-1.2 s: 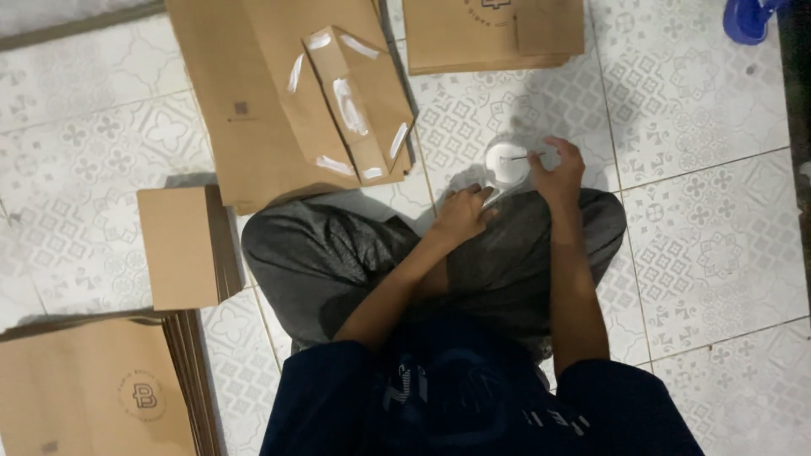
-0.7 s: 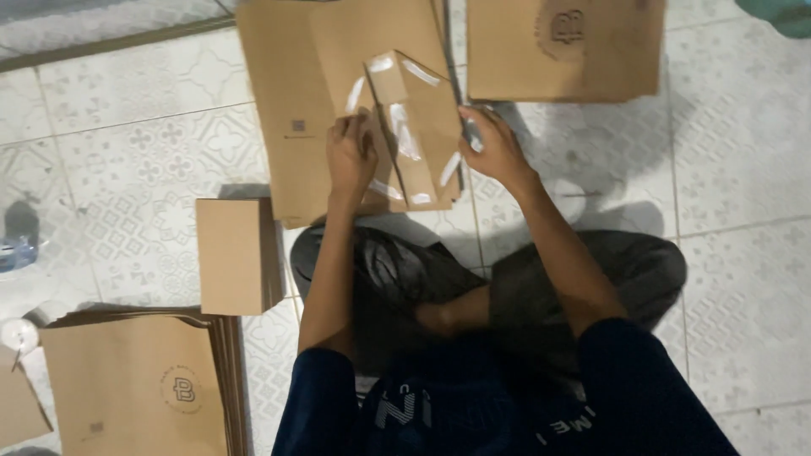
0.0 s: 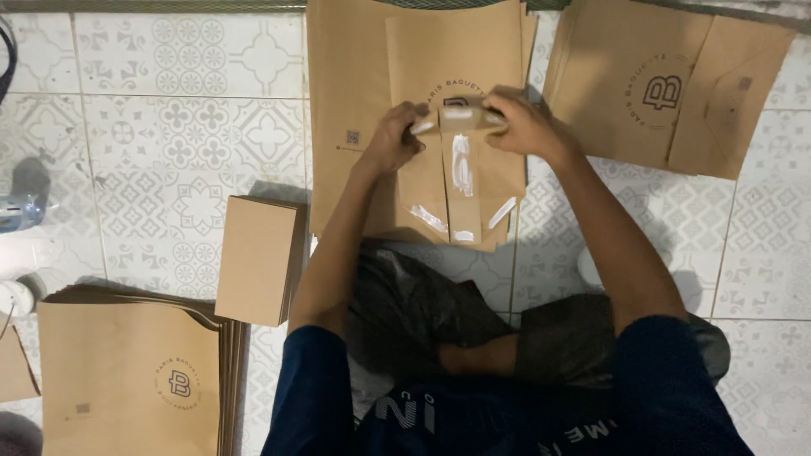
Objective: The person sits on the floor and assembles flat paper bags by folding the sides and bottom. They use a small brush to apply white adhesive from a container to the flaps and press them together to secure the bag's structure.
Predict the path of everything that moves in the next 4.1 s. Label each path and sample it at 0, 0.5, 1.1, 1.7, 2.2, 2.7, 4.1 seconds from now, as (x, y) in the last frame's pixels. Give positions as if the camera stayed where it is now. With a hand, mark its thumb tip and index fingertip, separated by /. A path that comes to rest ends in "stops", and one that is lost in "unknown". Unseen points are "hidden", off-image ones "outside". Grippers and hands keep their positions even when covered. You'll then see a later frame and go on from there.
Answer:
brown paper bag with glued flaps: (454, 127) (455, 148) (457, 149) (451, 157) (455, 145) (446, 140) (432, 134)
left hand: (418, 144)/(424, 127) (426, 213)/(428, 170) (418, 157)/(415, 154) (421, 161)/(410, 162) (413, 159)/(402, 170) (403, 153)/(405, 155) (379, 137)/(389, 131)
right hand: (489, 138)/(484, 118) (464, 201)/(457, 169) (434, 159)/(438, 162) (432, 172)/(431, 173) (427, 166)/(426, 162) (403, 156)/(398, 155) (398, 163)/(381, 163)

